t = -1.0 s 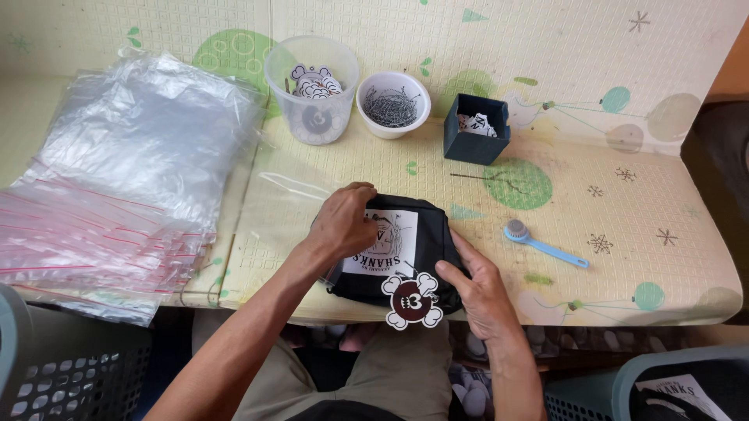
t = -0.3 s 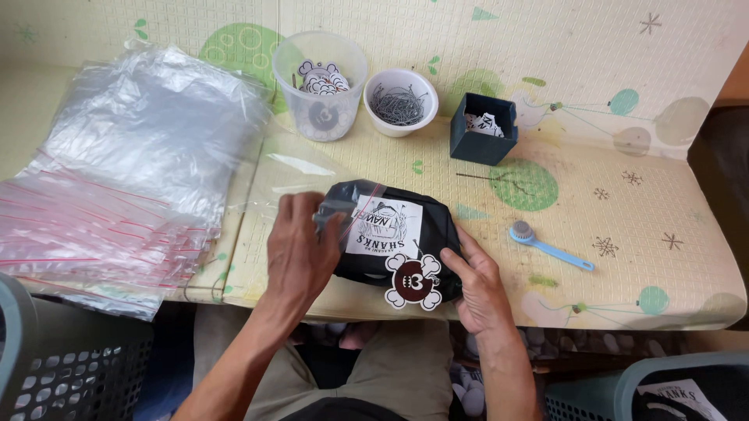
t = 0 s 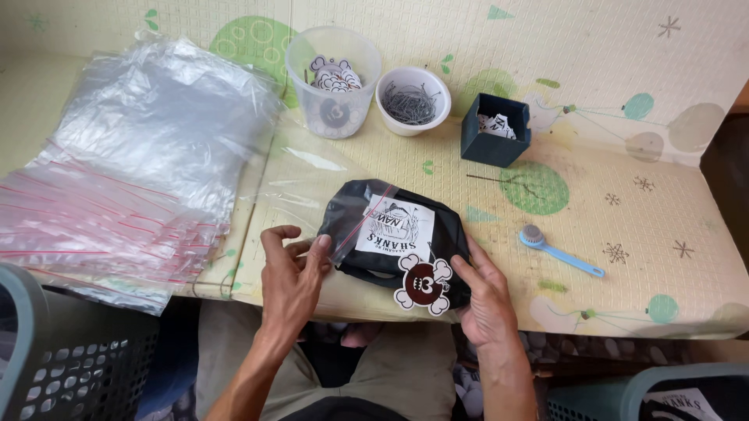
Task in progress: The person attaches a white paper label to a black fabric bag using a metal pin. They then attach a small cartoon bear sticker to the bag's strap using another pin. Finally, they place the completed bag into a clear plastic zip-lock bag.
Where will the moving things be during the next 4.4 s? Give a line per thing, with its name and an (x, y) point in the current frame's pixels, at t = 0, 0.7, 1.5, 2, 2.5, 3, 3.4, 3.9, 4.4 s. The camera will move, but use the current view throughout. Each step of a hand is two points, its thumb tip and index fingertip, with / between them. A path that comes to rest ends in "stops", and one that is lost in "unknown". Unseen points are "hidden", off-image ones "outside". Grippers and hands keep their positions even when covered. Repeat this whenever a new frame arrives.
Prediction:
black fabric bag with white label: (394, 239) (397, 238) (398, 233) (397, 232) (392, 230) (373, 221) (367, 222) (363, 222) (359, 218)
clear zip-lock bag: (318, 196) (326, 208) (321, 214) (319, 209) (317, 203) stops
cartoon skull-and-crossbones tag: (424, 284) (414, 292) (417, 301) (411, 285) (426, 261) (413, 253) (406, 252) (408, 247) (403, 245)
left hand: (326, 236)/(302, 232) (359, 274)/(348, 265) (382, 212)/(383, 212) (383, 212)/(374, 220) (388, 214)/(380, 219) (389, 214)/(383, 218) (389, 212)/(386, 211) (389, 211)/(392, 209) (384, 204)/(393, 199)
right hand: (453, 257)/(463, 229) (456, 257)/(451, 235) (442, 264)/(448, 239) (415, 308)/(416, 279) (410, 279)/(427, 254) (384, 270)/(403, 242) (369, 284)/(396, 245) (401, 259)/(421, 229) (397, 246)/(415, 219)

